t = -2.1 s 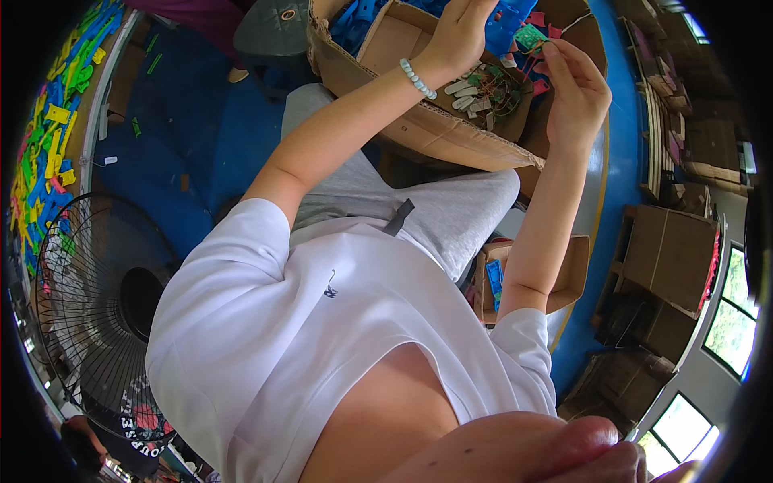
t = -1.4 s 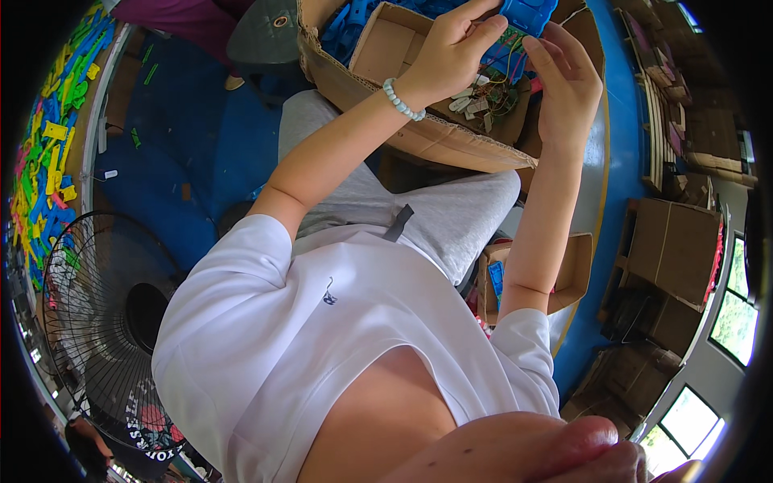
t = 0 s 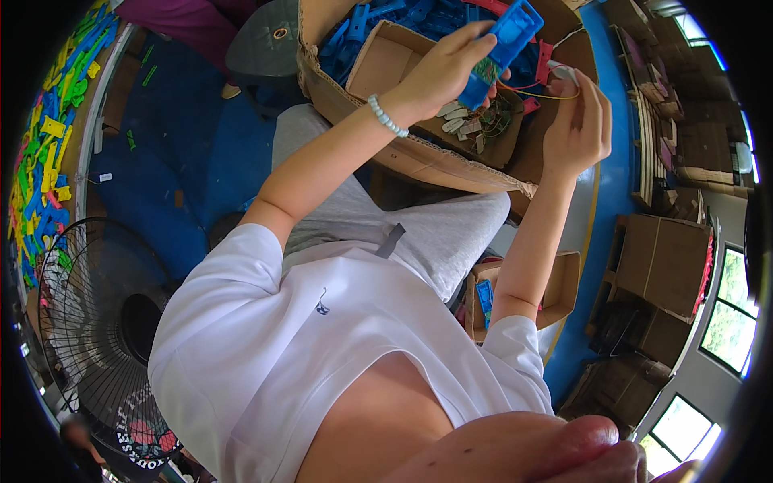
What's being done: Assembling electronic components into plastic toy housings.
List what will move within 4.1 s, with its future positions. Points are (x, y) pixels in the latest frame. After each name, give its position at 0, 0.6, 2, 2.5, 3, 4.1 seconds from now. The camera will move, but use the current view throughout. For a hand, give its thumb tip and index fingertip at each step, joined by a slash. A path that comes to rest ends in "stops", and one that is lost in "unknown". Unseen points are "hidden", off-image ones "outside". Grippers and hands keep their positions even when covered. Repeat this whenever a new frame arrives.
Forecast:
blue plastic toy housing: (500, 52) (513, 86) (516, 103) (549, 141) (569, 170) (544, 288)
green circuit board with wires and white module: (487, 70) (497, 112) (486, 125) (508, 161) hidden (552, 285)
left hand: (493, 40)/(506, 32) (507, 79)/(528, 71) (496, 96)/(491, 79) (513, 152)/(523, 116) (524, 159)/(547, 123) (362, 25)/(362, 10)
right hand: (563, 77)/(568, 66) (579, 59)/(587, 57) (531, 112)/(530, 84) (545, 139)/(557, 124) (582, 173)/(593, 172) (624, 197)/(628, 193)

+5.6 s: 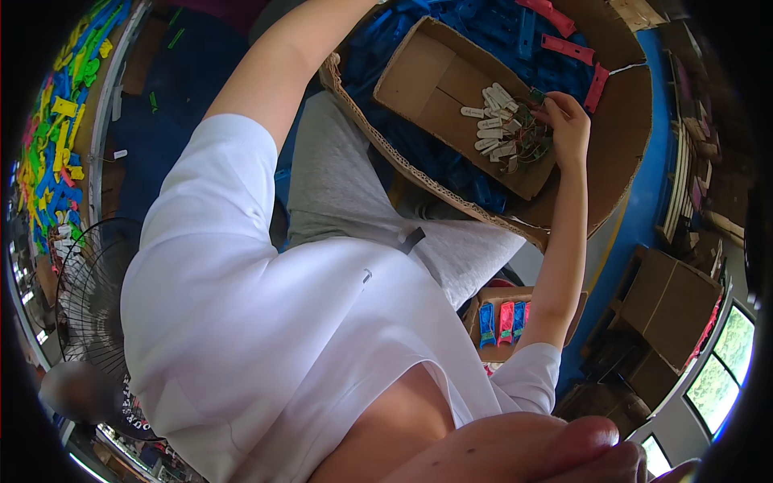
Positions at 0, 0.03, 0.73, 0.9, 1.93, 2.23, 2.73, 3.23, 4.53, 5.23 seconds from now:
blue plastic toy housing: hidden hidden (611, 94) (612, 125) (584, 108) (561, 101) (558, 104) (554, 100) (516, 21) (519, 24)
green circuit board with wires and white module: (537, 95) (541, 95) (565, 93) (570, 130) (526, 132) (520, 112) (532, 124) (529, 124) (519, 12) (517, 28)
green circuit board with wires and white module: hidden hidden hidden hidden hidden hidden hidden hidden (565, 66) (576, 89)
left hand: outside outside (554, 109)/(577, 80) (567, 137)/(583, 112) (514, 133)/(524, 103) (529, 87)/(557, 69) (530, 111)/(559, 84) (528, 107)/(550, 80) outside (515, 3)/outside
right hand: (544, 97)/(542, 90) (544, 92)/(542, 85) (588, 110)/(593, 99) (584, 135)/(588, 124) (544, 133)/(551, 126) (545, 125)/(550, 115) (555, 132)/(565, 118) (551, 127)/(569, 111) (551, 72)/(558, 49) (562, 89)/(577, 84)

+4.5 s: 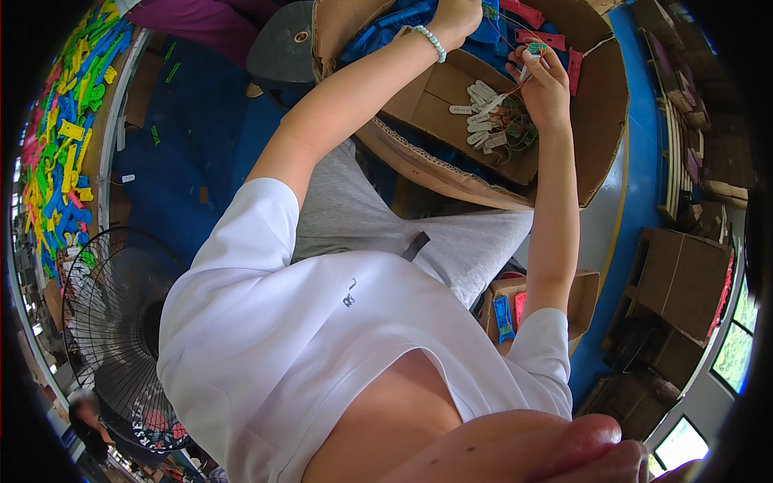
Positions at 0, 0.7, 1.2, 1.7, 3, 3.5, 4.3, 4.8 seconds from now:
blue plastic toy housing: (488, 19) (490, 21) (509, 11) (531, 54) (561, 144) (574, 142) (559, 312) (547, 313)
green circuit board with wires and white module: (489, 11) (488, 26) (507, 11) (519, 76) (532, 162) (524, 157) (549, 274) (552, 311)
green circuit board with wires and white module: (535, 50) (550, 70) hidden hidden hidden hidden hidden hidden
left hand: outside (484, 3)/outside outside (528, 41)/(546, 30) (541, 127)/(578, 119) (552, 148)/(560, 113) (514, 50)/(515, 49) (502, 34)/(495, 26)
right hand: (523, 56)/(527, 36) (537, 72)/(550, 65) (497, 77)/(496, 61) (599, 57)/(605, 54) (592, 88)/(590, 71) (584, 143)/(584, 123) (562, 318)/(569, 311) (618, 268)/(625, 260)

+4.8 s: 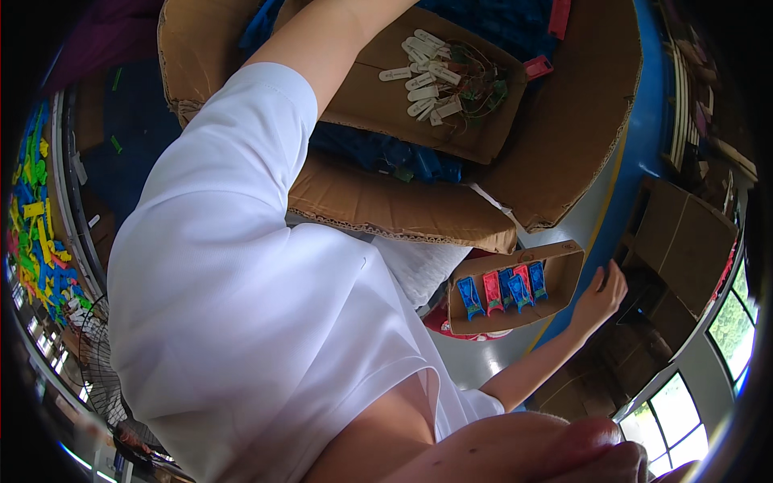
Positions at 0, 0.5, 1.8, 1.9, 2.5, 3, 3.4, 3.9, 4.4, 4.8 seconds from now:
blue plastic toy housing: hidden (409, 2) (484, 66) (485, 75) (496, 77) (496, 90) (497, 118) (401, 24) (374, 92) (383, 85)
green circuit board with wires and white module: hidden hidden (463, 74) (466, 78) (454, 114) (462, 117) (508, 100) (395, 50) (369, 137) (362, 142)
left hand: outside outside (430, 39)/outside (416, 58)/outside (399, 81)/(447, 16) (417, 104)/(466, 35) (410, 53)/outside outside (317, 76)/(423, 40) (328, 73)/(414, 35)
right hand: (601, 276)/(611, 269) (478, 72)/(470, 57) (515, 93)/(530, 61) (521, 102)/(537, 70) (531, 128)/(577, 70) (542, 135)/(579, 66) (575, 148)/(580, 69) (480, 172)/(510, 143) (530, 131)/(582, 65) (534, 163)/(581, 90)

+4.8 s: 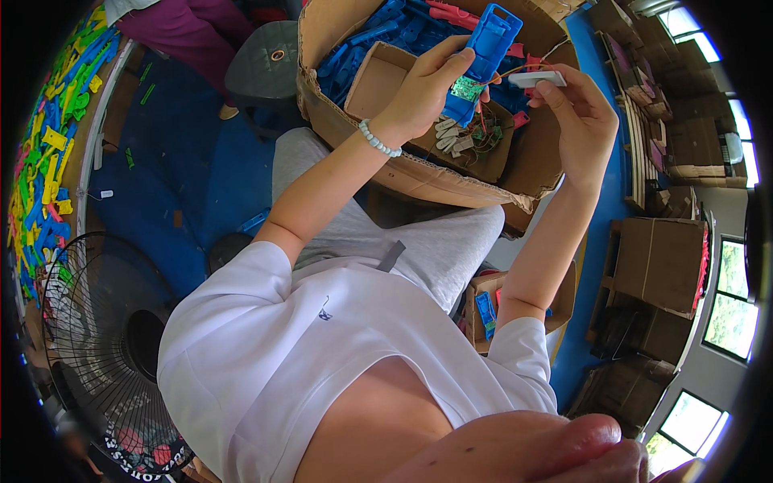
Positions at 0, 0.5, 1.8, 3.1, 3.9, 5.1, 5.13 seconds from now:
blue plastic toy housing: (481, 64) (466, 66) (495, 97) (535, 304) (548, 313) (527, 285) (527, 285)
green circuit board with wires and white module: (466, 89) (454, 91) (476, 127) hidden (539, 323) (529, 299) (529, 299)
left hand: (468, 51)/(490, 50) (453, 50)/(482, 55) (487, 89)/(490, 92) (381, 29)/(379, 19) (358, 37)/(353, 25) (398, 18)/(401, 15) (396, 20)/(400, 16)
right hand: (539, 85)/(546, 59) (543, 67)/(548, 55) (500, 96)/(493, 81) (538, 307)/(542, 299) (559, 304)/(562, 298) (463, 118)/(462, 106) (467, 119)/(466, 107)

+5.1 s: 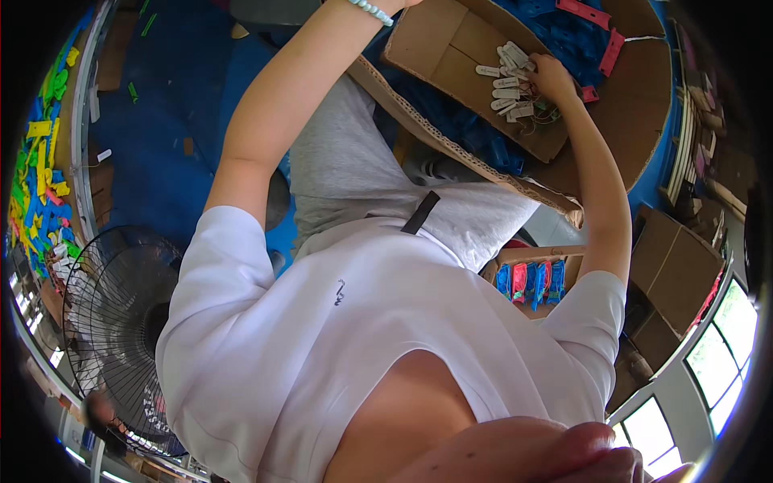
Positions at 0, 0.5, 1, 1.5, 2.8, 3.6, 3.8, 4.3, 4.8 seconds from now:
blue plastic toy housing: hidden hidden hidden (595, 32) (605, 87) (584, 118) (599, 77) (601, 91) (609, 94)
green circuit board with wires and white module: hidden (557, 88) (586, 63) (592, 67) (603, 87) (630, 126) (643, 119) (582, 101) (588, 113)
left hand: outside outside outside (591, 65)/(605, 21) (614, 47)/(629, 44) (579, 93)/(601, 99) (582, 77)/(604, 56) (578, 84)/(612, 35) (583, 83)/(619, 63)
right hand: (528, 69)/(529, 55) (553, 87)/(560, 89) (595, 55)/(594, 51) (603, 75)/(599, 57) (624, 108)/(626, 93) (647, 133)/(643, 115) (666, 130)/(662, 111) (603, 109)/(603, 94) (610, 125)/(614, 108)

